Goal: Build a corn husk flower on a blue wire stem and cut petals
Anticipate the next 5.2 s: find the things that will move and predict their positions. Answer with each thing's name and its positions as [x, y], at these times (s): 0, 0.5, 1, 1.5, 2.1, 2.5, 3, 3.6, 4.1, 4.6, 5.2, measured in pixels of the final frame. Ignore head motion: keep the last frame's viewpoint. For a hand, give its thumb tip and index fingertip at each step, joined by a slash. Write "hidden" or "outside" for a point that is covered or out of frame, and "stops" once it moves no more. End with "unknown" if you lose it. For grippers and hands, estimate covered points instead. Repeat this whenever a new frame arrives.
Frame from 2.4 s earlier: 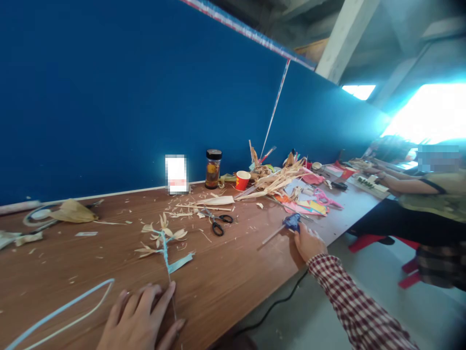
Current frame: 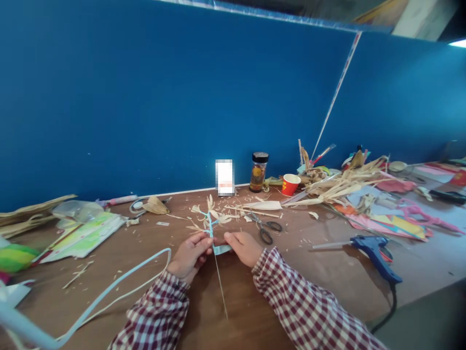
left hand: [215, 239]/[212, 236] [214, 242]/[213, 241] [217, 243]/[214, 244] [220, 245]/[214, 246] [219, 242]/[213, 243] [218, 242]/[212, 241] [219, 242]/[210, 244] [219, 241]/[216, 240] [217, 240]/[212, 239] stops
right hand: [225, 235]/[223, 249] [222, 246]/[224, 250] [220, 247]/[221, 252] [219, 248]/[222, 252] [219, 248]/[221, 252] [218, 249]/[220, 253] [218, 254]/[220, 257] [220, 254]/[224, 251] [220, 247]/[219, 251] stops

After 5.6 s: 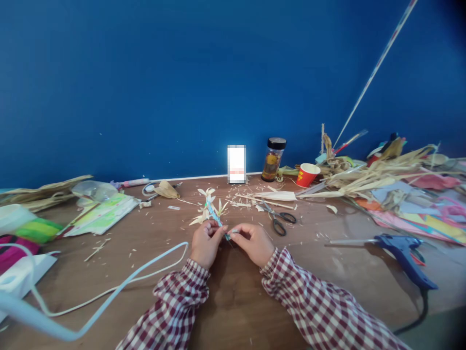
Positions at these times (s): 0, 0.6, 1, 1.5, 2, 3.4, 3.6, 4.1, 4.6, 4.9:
corn husk flower on blue-wrapped wire stem: [217, 218] [218, 217] [221, 215] [220, 216] [221, 215] [224, 215] [226, 215] [226, 216] [231, 222] [232, 222]
left hand: [229, 226]/[223, 227] [230, 225]/[226, 224] [229, 226]/[227, 219] [229, 227]/[225, 222] [230, 228]/[225, 225] [232, 230]/[227, 224] [232, 229]/[229, 224] [234, 233]/[229, 226] [242, 246]/[234, 237] [243, 244]/[235, 235]
right hand: [231, 234]/[228, 235] [229, 238]/[234, 234] [232, 232]/[233, 231] [231, 232]/[233, 233] [229, 233]/[233, 233] [228, 239]/[235, 235] [228, 239]/[235, 234] [231, 241]/[238, 236] [238, 251]/[242, 244] [239, 251]/[243, 243]

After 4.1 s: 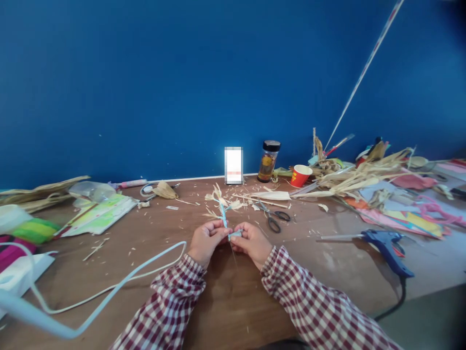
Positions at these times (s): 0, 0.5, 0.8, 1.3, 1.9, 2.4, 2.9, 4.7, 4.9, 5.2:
corn husk flower on blue-wrapped wire stem: [224, 216] [229, 222] [229, 222] [229, 222] [231, 222] [233, 224] [229, 235] stops
blue hot glue gun: [383, 242] [383, 242] [383, 242] [383, 242] [383, 242] [383, 242] [383, 242] [384, 241] [388, 239] [421, 230]
left hand: [232, 230]/[226, 224] [239, 242]/[232, 234] [240, 240]/[232, 232] [238, 241]/[232, 233] [239, 241]/[232, 233] [241, 243]/[234, 238] [235, 259]/[238, 259] unknown
right hand: [229, 237]/[236, 233] [236, 247]/[239, 241] [237, 247]/[240, 240] [236, 245]/[242, 238] [236, 245]/[240, 238] [241, 250]/[241, 247] [241, 252]/[245, 248] [383, 251]/[396, 250] [392, 250]/[399, 248] [426, 244]/[427, 241]

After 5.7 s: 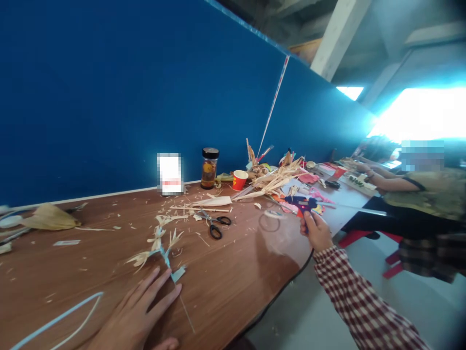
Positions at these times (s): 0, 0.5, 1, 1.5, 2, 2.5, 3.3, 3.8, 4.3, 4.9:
blue hot glue gun: [304, 206] [271, 224] [193, 268] [193, 267] [189, 268] [190, 269] [192, 266] [194, 263] [192, 263] [189, 265]
left hand: [166, 335]/[180, 289] [176, 335]/[182, 287] [177, 343]/[181, 288] [177, 343]/[181, 289] [178, 342]/[180, 289] [177, 344]/[180, 289] [178, 344]/[181, 288] outside/[181, 290] stops
right hand: [303, 213]/[304, 219] [274, 235]/[274, 242] [212, 266]/[224, 287] [212, 264]/[221, 283] [210, 266]/[214, 282] [209, 270]/[215, 287] [210, 265]/[218, 285] [211, 263]/[219, 283] [209, 264]/[219, 285] [208, 265]/[217, 287]

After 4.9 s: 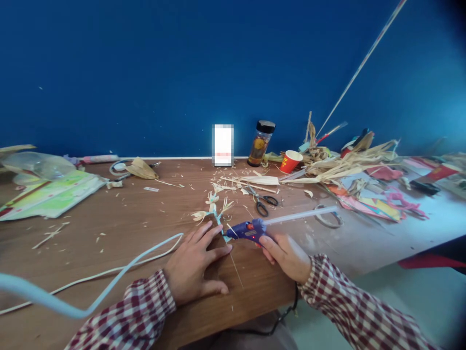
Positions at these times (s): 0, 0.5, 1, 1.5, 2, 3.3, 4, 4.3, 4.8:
blue hot glue gun: [250, 230] [252, 231] [256, 235] [251, 231] [252, 227] [251, 226] [250, 227] [312, 214] [336, 215]
right hand: [262, 236]/[268, 259] [263, 237]/[270, 259] [267, 240]/[273, 261] [263, 235]/[272, 256] [260, 231]/[268, 246] [261, 231]/[270, 248] [260, 233]/[265, 247] [323, 222]/[314, 211] [351, 224]/[354, 213]

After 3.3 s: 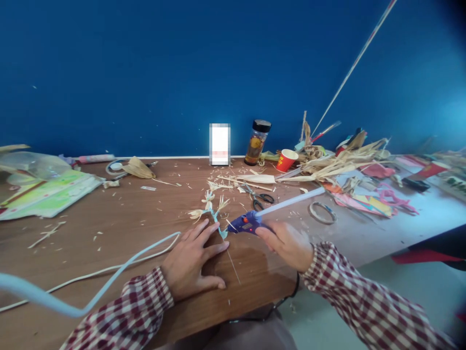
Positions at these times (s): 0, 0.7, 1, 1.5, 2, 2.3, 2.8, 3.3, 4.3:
corn husk flower on blue-wrapped wire stem: [215, 219] [215, 219] [215, 219] [215, 219] [214, 217] [213, 215] [222, 199] [192, 192] [200, 194]
blue hot glue gun: [248, 223] [246, 224] [307, 210] [331, 211] stops
left hand: [223, 288]/[228, 245] [224, 286]/[228, 244] [225, 282]/[229, 243] [225, 284]/[229, 243] [225, 288]/[228, 244] [223, 290]/[228, 242] [226, 211]/[223, 204] [195, 199]/[197, 191] [204, 204]/[204, 199]
right hand: [257, 227]/[266, 243] [256, 229]/[261, 243] [316, 217]/[309, 208] [344, 220]/[347, 209] [212, 217]/[218, 218] [212, 216]/[216, 220] [220, 205]/[223, 208] [212, 209]/[205, 223] [212, 218]/[218, 219]

